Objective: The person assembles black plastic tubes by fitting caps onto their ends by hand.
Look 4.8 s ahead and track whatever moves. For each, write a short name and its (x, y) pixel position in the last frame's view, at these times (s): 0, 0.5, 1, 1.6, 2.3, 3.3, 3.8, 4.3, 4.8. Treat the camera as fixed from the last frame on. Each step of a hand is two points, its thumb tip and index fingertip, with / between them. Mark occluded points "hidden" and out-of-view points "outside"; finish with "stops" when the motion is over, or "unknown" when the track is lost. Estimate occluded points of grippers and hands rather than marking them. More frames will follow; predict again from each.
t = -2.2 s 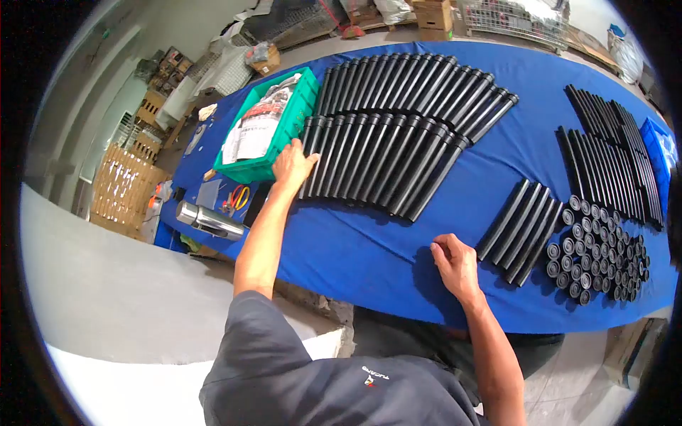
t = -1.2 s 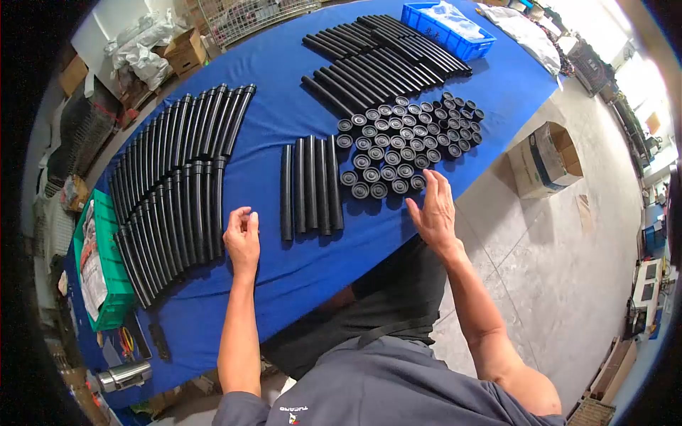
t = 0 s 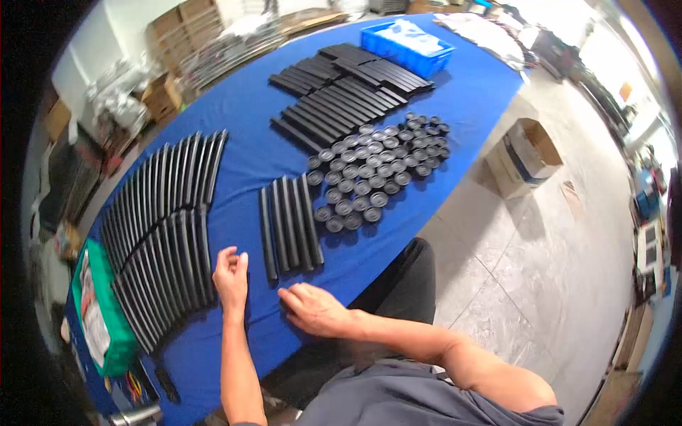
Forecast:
black plastic tube: (266, 233) (266, 233) (251, 234) (255, 344) (257, 353) (244, 355) (242, 349) stops
left hand: (243, 254)/(238, 249) (263, 247)/(256, 236) (257, 239)/(243, 222) (242, 358)/(239, 342) (255, 369)/(245, 355) (242, 362)/(251, 370) (217, 348)/(203, 341) (138, 310)/(122, 308) (136, 310)/(122, 308)
right hand: (292, 313)/(283, 291) (290, 314)/(283, 290) (291, 316)/(283, 291) (287, 359)/(276, 332) (263, 358)/(256, 345) stops

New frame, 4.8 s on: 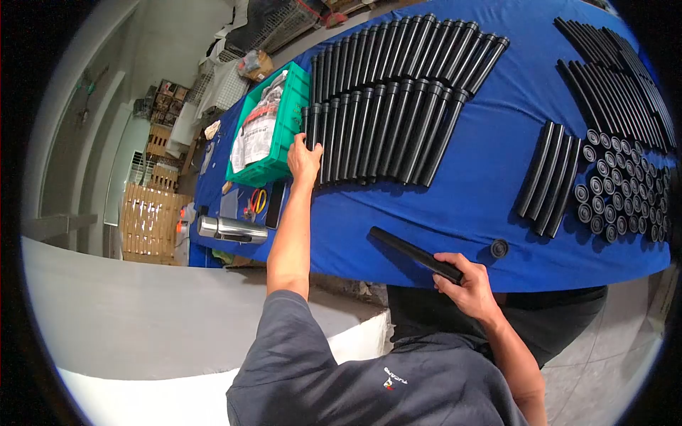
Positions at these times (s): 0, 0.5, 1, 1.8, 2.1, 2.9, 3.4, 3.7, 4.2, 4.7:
black plastic tube: (417, 253) (416, 255) (417, 254) (428, 257) (429, 269) (428, 271) (430, 267) (428, 265) (433, 261) (408, 245)
left hand: (318, 144)/(303, 134) (316, 143)/(300, 134) (317, 138)/(302, 130) (412, 240)/(407, 211) (412, 280)/(416, 261) (413, 277)/(417, 259) (415, 278)/(425, 256) (412, 275)/(420, 256) (409, 283)/(411, 275) (411, 251)/(418, 232)
right hand: (437, 279)/(438, 257) (437, 280)/(438, 258) (436, 280)/(437, 259) (438, 278)/(440, 254) (443, 283)/(440, 256) (445, 290)/(439, 264) (445, 287)/(441, 259) (445, 285)/(442, 255) (446, 282)/(445, 258) (457, 309)/(473, 279)

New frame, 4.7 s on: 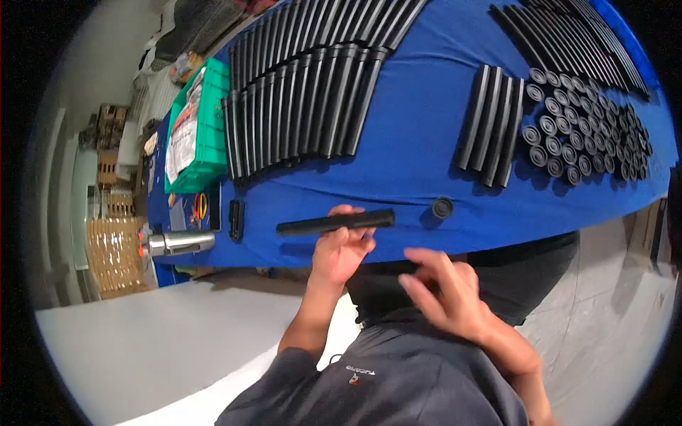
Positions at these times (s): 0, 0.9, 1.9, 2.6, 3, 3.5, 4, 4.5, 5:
black plastic tube: (337, 223) (340, 200) (350, 191) (356, 195) (359, 206) (363, 204) (370, 210) (365, 208) (363, 210)
round black plastic cap: (441, 208) (434, 205) (425, 201) (429, 200) (428, 202) (432, 204) (430, 214) (423, 220) (423, 220)
left hand: (341, 228)/(345, 206) (368, 209)/(359, 182) (374, 196)/(368, 180) (362, 201)/(368, 172) (349, 210)/(360, 185) (347, 211)/(347, 190) (351, 218)/(348, 198) (348, 211)/(348, 194) (346, 212)/(345, 196)
right hand: (400, 285)/(410, 249) (437, 218)/(431, 185) (413, 211)/(416, 190) (412, 215)/(416, 194) (408, 216)/(411, 194) (412, 215)/(416, 195) (413, 221)/(416, 202) (405, 229)/(409, 204) (403, 231)/(405, 206)

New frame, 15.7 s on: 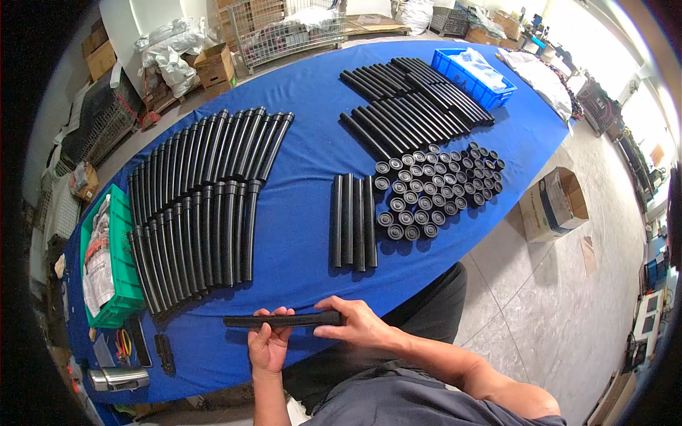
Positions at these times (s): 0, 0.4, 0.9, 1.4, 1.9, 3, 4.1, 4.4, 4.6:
black plastic tube: (281, 321) (283, 320) (282, 321) (283, 321) (282, 321) (292, 339) (162, 264) (153, 265) (152, 265)
round black plastic cap: (332, 318) (333, 317) (334, 320) (334, 320) (335, 318) (344, 307) (160, 228) (143, 226) (142, 227)
left hand: (265, 325)/(265, 312) (267, 325)/(266, 311) (267, 326)/(266, 312) (267, 325)/(267, 311) (268, 326)/(266, 312) (234, 353)/(247, 341) (168, 285)/(154, 267) (155, 262)/(146, 247) (156, 261)/(146, 248)
right hand: (319, 328)/(320, 310) (320, 326)/(321, 304) (319, 329)/(322, 308) (320, 330)/(320, 309) (321, 331)/(322, 315) (331, 316)/(329, 302) (309, 315)/(304, 287) (310, 312)/(305, 291) (311, 311)/(306, 294)

